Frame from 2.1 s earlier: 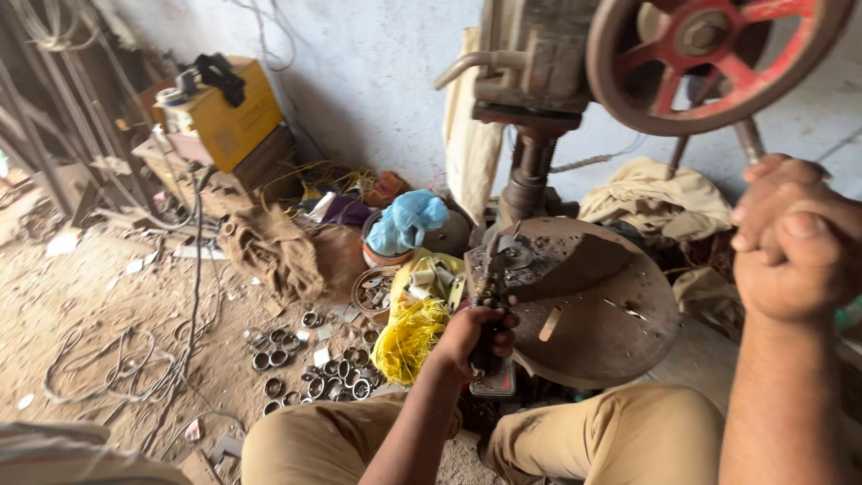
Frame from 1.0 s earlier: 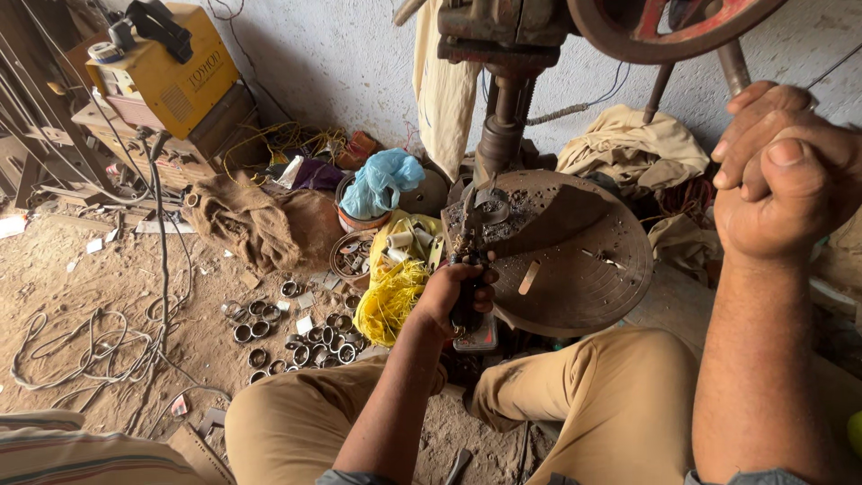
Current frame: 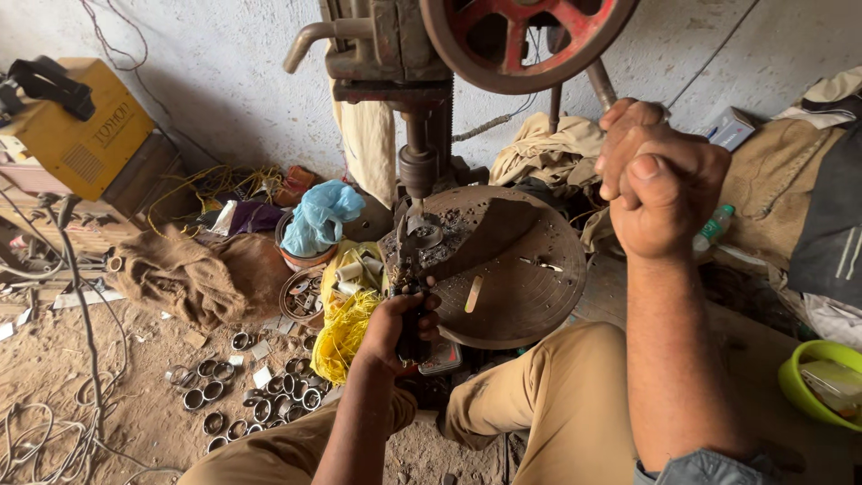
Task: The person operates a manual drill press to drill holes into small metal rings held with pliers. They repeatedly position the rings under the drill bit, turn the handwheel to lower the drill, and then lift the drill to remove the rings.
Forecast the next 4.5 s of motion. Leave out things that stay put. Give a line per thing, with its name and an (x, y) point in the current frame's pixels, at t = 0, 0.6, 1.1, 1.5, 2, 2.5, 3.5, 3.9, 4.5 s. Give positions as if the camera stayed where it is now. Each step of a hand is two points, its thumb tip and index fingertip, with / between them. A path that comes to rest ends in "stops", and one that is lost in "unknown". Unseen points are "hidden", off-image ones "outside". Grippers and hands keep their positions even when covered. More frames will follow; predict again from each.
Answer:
dark-handled metal pliers: (408, 288) (419, 287) (421, 288) (418, 286) (415, 296) (442, 307) (450, 313) (471, 315) (492, 323)
small metal ring: (426, 232) (436, 231) (438, 232) (437, 231) (446, 245) (462, 251) (448, 263) (461, 261) (467, 258)
drill press feed lever: (602, 85) (621, 88) (626, 87) (620, 93) (645, 114) outside outside (771, 2) outside
left hand: (417, 294)/(428, 285) (428, 293)/(437, 284) (431, 296)/(442, 285) (429, 295)/(437, 288) (427, 305)/(439, 297) (449, 323)/(461, 313) (465, 355)/(438, 321) (492, 361)/(455, 312) (495, 335)/(515, 337)
right hand: (645, 164)/(638, 200) (663, 165)/(650, 200) (675, 164)/(671, 200) (664, 170)/(660, 206) (706, 183)/(695, 223) outside outside outside outside

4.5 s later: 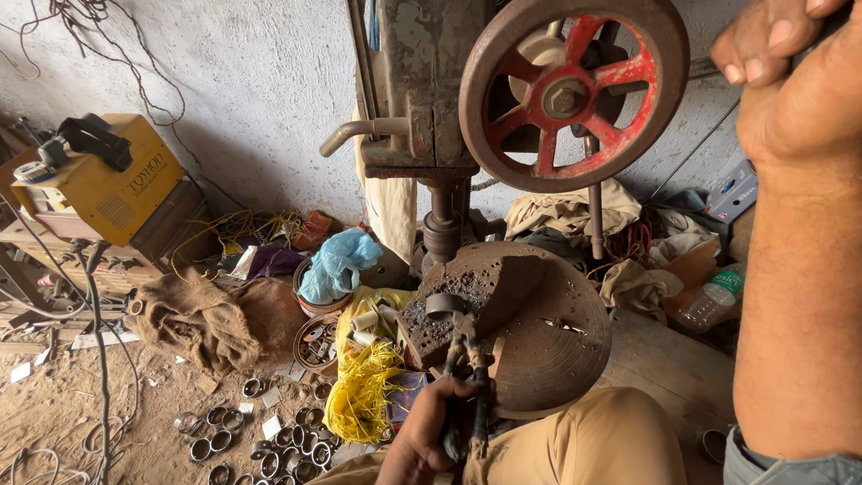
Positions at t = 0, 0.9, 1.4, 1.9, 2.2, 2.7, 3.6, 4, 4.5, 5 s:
dark-handled metal pliers: (466, 372) (459, 360) (466, 353) (469, 353) (470, 352) (469, 351) (464, 343) stops
small metal ring: (443, 306) (436, 297) (440, 296) (440, 295) (441, 294) (438, 295) (436, 289) (433, 287) (437, 283) (439, 282)
drill press feed lever: (702, 69) (714, 70) (713, 70) (713, 71) (709, 73) (709, 75) (704, 73) (676, 105) (621, 176) (659, 104)
left hand: (468, 386)/(489, 388) (465, 369)/(486, 371) (475, 364)/(491, 363) (474, 361)/(492, 360) (476, 360)/(494, 358) (476, 364)/(492, 360) (472, 356)/(489, 354) (468, 354)/(483, 352) (468, 349)/(483, 348) (471, 347)/(485, 346)
right hand: (806, 46)/(798, 95) (799, 53)/(792, 98) (807, 52)/(799, 98) (800, 53)/(790, 99) (799, 58)/(789, 100) (802, 60)/(792, 102) (795, 56)/(786, 96) (761, 108)/(745, 145) (720, 248)/(691, 260) (768, 58)/(750, 123)

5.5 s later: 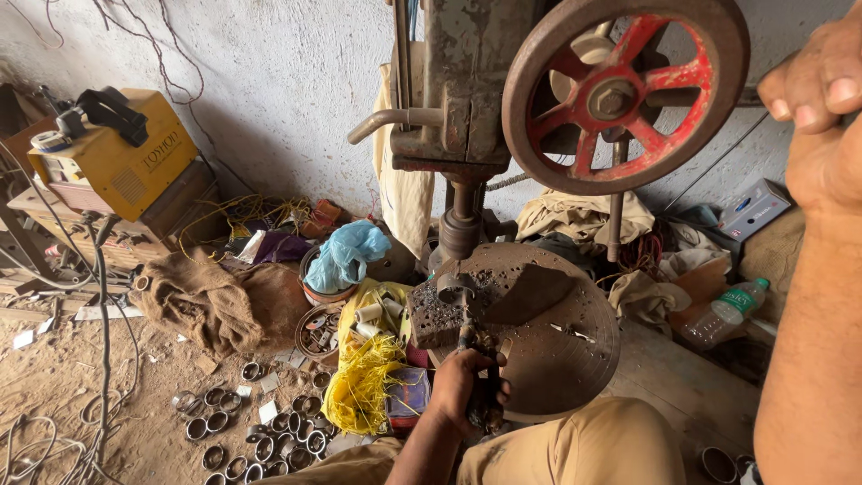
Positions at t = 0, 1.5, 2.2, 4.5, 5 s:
drill press feed lever: (752, 97) (669, 208) (674, 209) hidden (782, 128)
left hand: (483, 358)/(500, 360) (480, 361)/(497, 361) (486, 360)/(499, 359) (499, 363)/(514, 361) (501, 362)/(517, 363)
right hand: outside/(846, 124) (749, 308)/(720, 315) (757, 304)/(734, 313) unknown

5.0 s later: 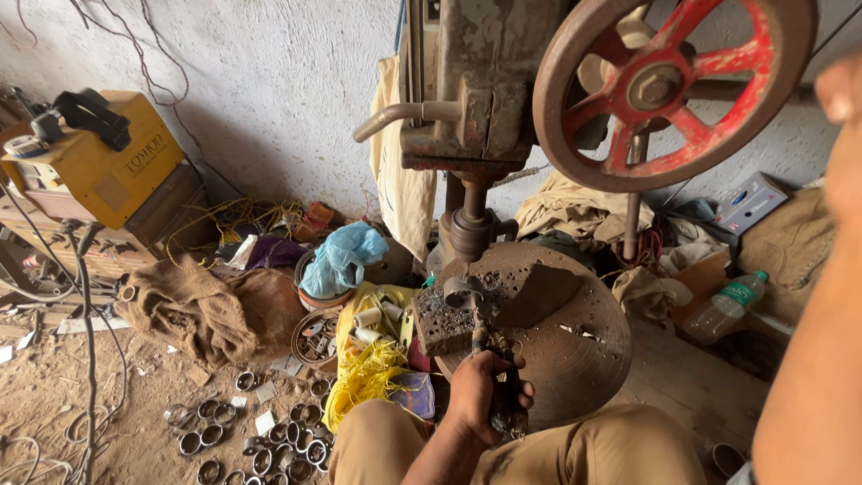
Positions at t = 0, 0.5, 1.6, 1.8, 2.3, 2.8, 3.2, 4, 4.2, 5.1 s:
drill press feed lever: (805, 94) (714, 193) (710, 196) (710, 195) (708, 195) (715, 193) (731, 199) (713, 194) (708, 192) (705, 195)
right hand: outside/(856, 151) (819, 289)/(783, 303) (814, 294)/(785, 303) (816, 294)/(788, 301) (823, 286)/(786, 297) (818, 272)/(795, 287) (820, 279)/(799, 290) (806, 267)/(782, 283) stops

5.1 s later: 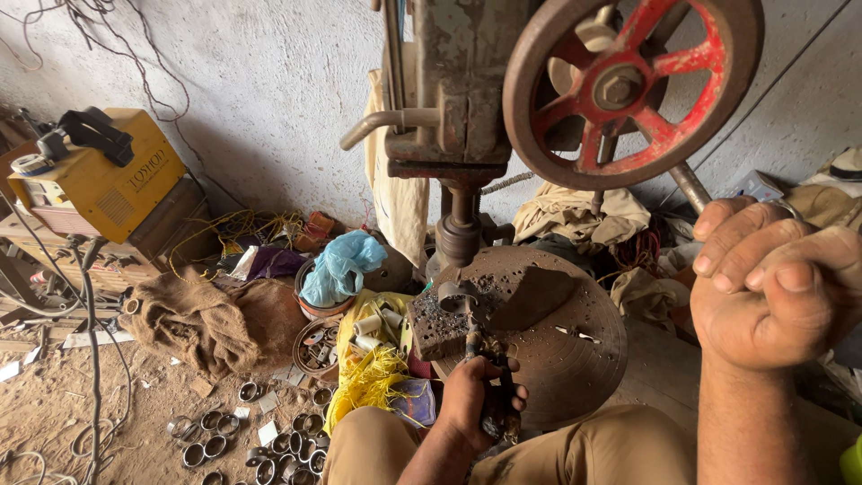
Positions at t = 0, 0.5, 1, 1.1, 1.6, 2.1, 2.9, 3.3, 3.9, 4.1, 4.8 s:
drill press feed lever: (690, 187) (757, 113) (771, 87) (771, 88) (762, 101) (767, 92) (766, 100) (767, 93) (766, 100) stops
right hand: (791, 260)/(769, 275) outside/(841, 152) outside/(846, 114) outside/(847, 115) outside/(856, 107) outside/(849, 109) outside/(850, 107) outside/(858, 96) outside/(857, 102) outside/(854, 102) outside/(858, 101)

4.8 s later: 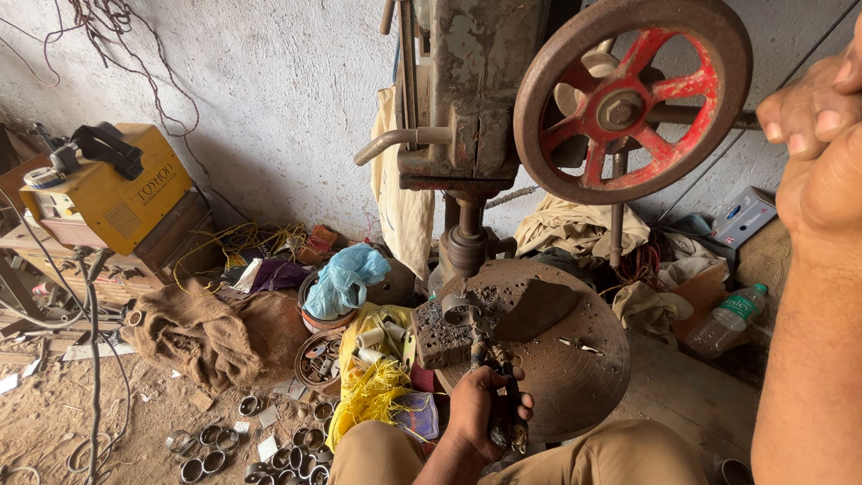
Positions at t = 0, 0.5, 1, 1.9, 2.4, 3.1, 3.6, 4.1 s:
drill press feed lever: (749, 120) (686, 206) (714, 180) (747, 136) (767, 79) (678, 220) (691, 218) (691, 217)
right hand: (848, 76)/(836, 116) (770, 264)/(755, 278) (812, 197)/(794, 247) (813, 176)/(822, 184) (847, 64)/(844, 93) (778, 259)/(754, 276) (782, 304)/(747, 311) (778, 306)/(747, 312)

